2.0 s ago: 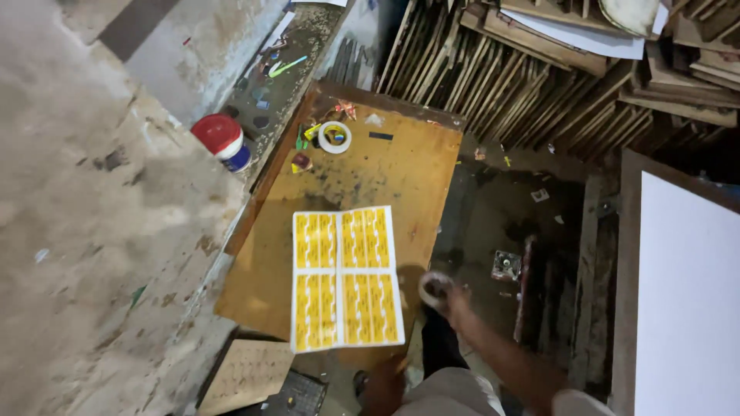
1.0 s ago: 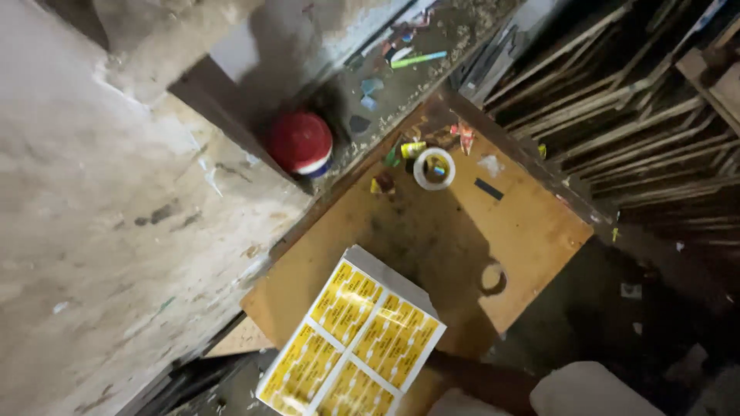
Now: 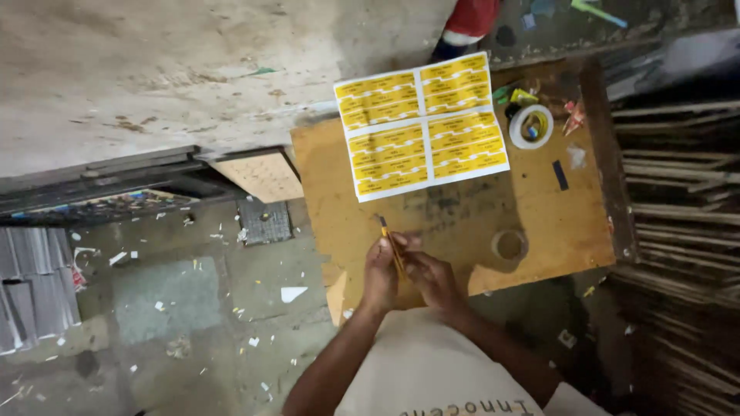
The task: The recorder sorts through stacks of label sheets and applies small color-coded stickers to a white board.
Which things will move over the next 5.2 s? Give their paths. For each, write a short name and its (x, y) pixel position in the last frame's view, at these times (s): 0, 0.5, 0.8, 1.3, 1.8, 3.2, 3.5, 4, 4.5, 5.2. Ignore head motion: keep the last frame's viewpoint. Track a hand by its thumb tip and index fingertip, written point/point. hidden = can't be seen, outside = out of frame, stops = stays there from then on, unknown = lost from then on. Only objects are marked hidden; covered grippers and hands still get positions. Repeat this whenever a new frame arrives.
yellow utility knife: (393, 247) (420, 189) (398, 142) (390, 134) (418, 138) (397, 106) (395, 102) (401, 103) (404, 100) (398, 94)
left hand: (378, 241)/(403, 246) (371, 170)/(371, 156) (368, 137)/(368, 135) (379, 140)/(375, 137) (370, 131)/(360, 117) (394, 109)/(391, 118) (398, 107)/(395, 112) (395, 111)/(392, 108) (397, 111)/(394, 111) (395, 110)/(388, 108)
right hand: (407, 267)/(401, 258) (427, 212)/(420, 202) (412, 169)/(420, 132) (400, 169)/(394, 137) (416, 170)/(418, 140) (449, 93)/(427, 91) (446, 88)/(423, 87) (454, 87)/(430, 86) (448, 84)/(427, 87) (446, 85)/(423, 86)

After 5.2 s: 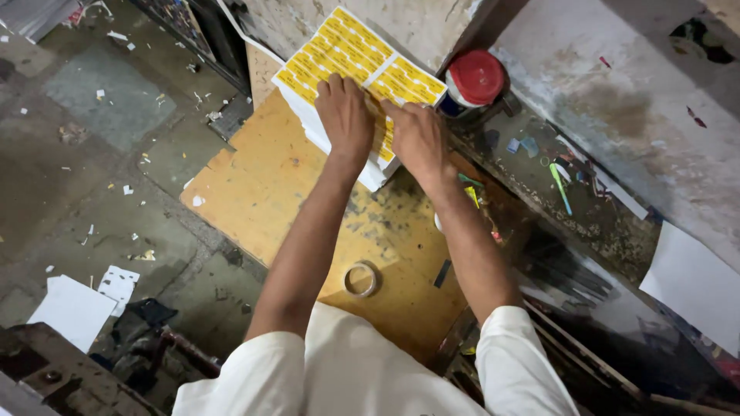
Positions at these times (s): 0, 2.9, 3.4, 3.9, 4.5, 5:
yellow utility knife: (376, 103) (386, 209) stops
white binding straps: (378, 73) (319, 232) (324, 245) (240, 226) hidden hidden
left hand: (360, 104)/(356, 96) (327, 225)/(332, 223) (326, 321)/(346, 314) (281, 282)/(316, 267) (80, 51)/(107, 34) (238, 196)/(246, 175)

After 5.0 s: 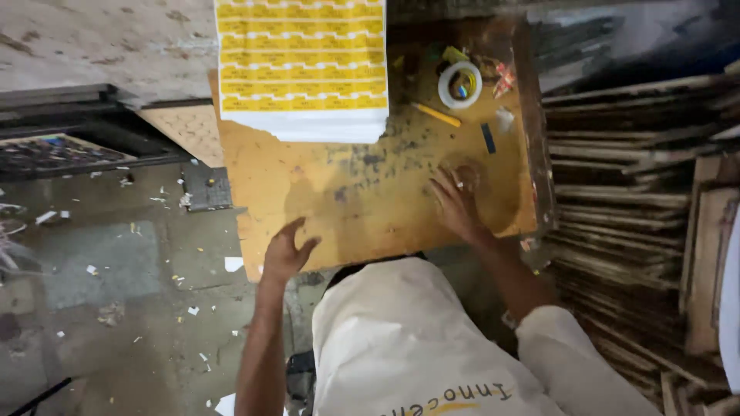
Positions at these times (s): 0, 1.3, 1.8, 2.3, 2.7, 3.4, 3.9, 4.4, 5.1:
batch of yellow label sheets: hidden (326, 65) (335, 149) (325, 208) (320, 199) (322, 214) (331, 210) (321, 207) (321, 207)
left hand: (310, 238)/(294, 215) (302, 146)/(298, 150) (309, 180)/(288, 157) (303, 237)/(258, 194) (298, 235)/(258, 204) (299, 244)/(279, 210) (297, 212)/(284, 208) (212, 162)/(206, 151) (299, 153)/(285, 149)
right hand: (436, 203)/(430, 182) (402, 61)/(387, 43) (396, 165)/(399, 137) (374, 216)/(376, 192) (376, 215)/(377, 189) (366, 223)/(359, 197) (364, 202)/(365, 195) (378, 118)/(392, 95) (383, 105)/(374, 89)

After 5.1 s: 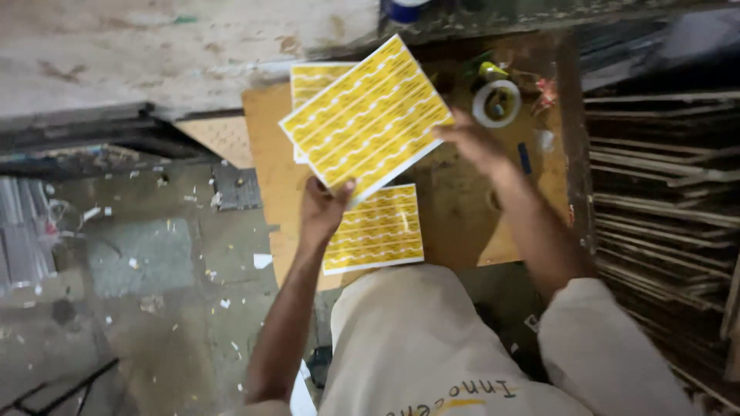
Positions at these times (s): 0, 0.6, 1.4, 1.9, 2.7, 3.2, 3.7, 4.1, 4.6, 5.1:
batch of yellow label sheets: (368, 120) (351, 101) (339, 103) (341, 97) (345, 98) (344, 94) (334, 104) (338, 112) (375, 218) (382, 248)
left hand: (346, 179)/(331, 173) (330, 157)/(307, 134) (302, 133)/(228, 62) (305, 139)/(249, 75) (306, 142)/(262, 87) (303, 156)/(249, 83) (303, 147)/(278, 126) (285, 161)/(263, 131) (321, 253)/(299, 218) (335, 272)/(319, 246)
right hand: (432, 131)/(422, 114) (413, 127)/(419, 99) (397, 115)/(408, 59) (394, 119)/(406, 70) (396, 121)/(411, 48) (394, 120)/(416, 59) (386, 126)/(395, 86) (396, 132)/(404, 82) (428, 237)/(433, 197) (428, 265)/(435, 228)

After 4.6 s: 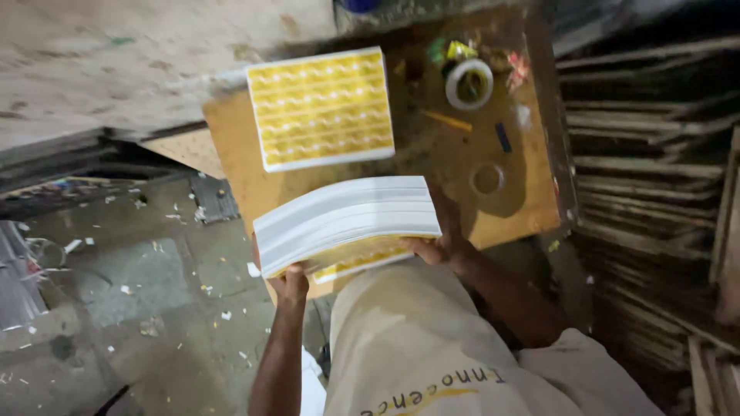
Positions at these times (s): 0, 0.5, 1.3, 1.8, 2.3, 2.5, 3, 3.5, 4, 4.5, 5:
batch of yellow label sheets: (347, 225) (364, 251) (352, 248) (346, 249) (350, 250) (347, 248) (351, 247) (343, 248) (347, 245) (352, 242) (352, 242)
left hand: (298, 267)/(274, 232) (319, 281)/(303, 254) (300, 229)/(300, 222) (296, 240)/(294, 233) (299, 240)/(296, 231) (297, 239)/(294, 231) (296, 238)/(296, 231) (274, 250)/(278, 244) (305, 244)/(308, 240) (273, 130)/(265, 128) (287, 128)/(267, 136)
right hand: (404, 238)/(404, 197) (412, 263)/(416, 223) (387, 223)/(394, 207) (390, 260)/(404, 223) (395, 261)/(405, 226) (398, 261)/(404, 231) (402, 247)/(409, 223) (394, 244)/(392, 231) (393, 238)/(388, 223) (374, 121)/(382, 122) (375, 120)/(376, 111)

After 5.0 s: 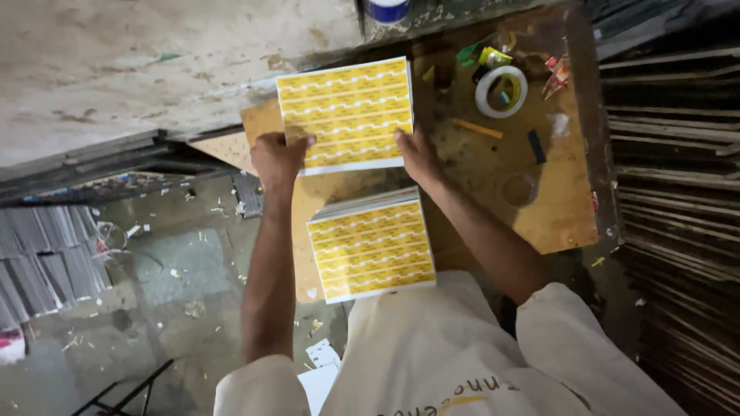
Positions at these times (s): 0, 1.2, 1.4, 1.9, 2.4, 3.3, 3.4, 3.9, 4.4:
batch of yellow label sheets: hidden (335, 109) (344, 116) (353, 167) (332, 125) (324, 122) (325, 123) (329, 122) (333, 114)
left hand: (313, 138)/(294, 145) (298, 140)/(264, 103) (299, 145)/(272, 110) (258, 181)/(301, 158) (249, 122)/(264, 118) (306, 154)/(270, 112) (291, 162)/(265, 129) (300, 150)/(269, 120) (306, 154)/(275, 130)
right hand: (398, 134)/(400, 125) (392, 121)/(405, 62) (399, 124)/(408, 71) (420, 121)/(408, 125) (395, 81)/(394, 86) (373, 128)/(344, 73) (379, 129)/(361, 73) (372, 127)/(370, 74) (380, 124)/(381, 97)

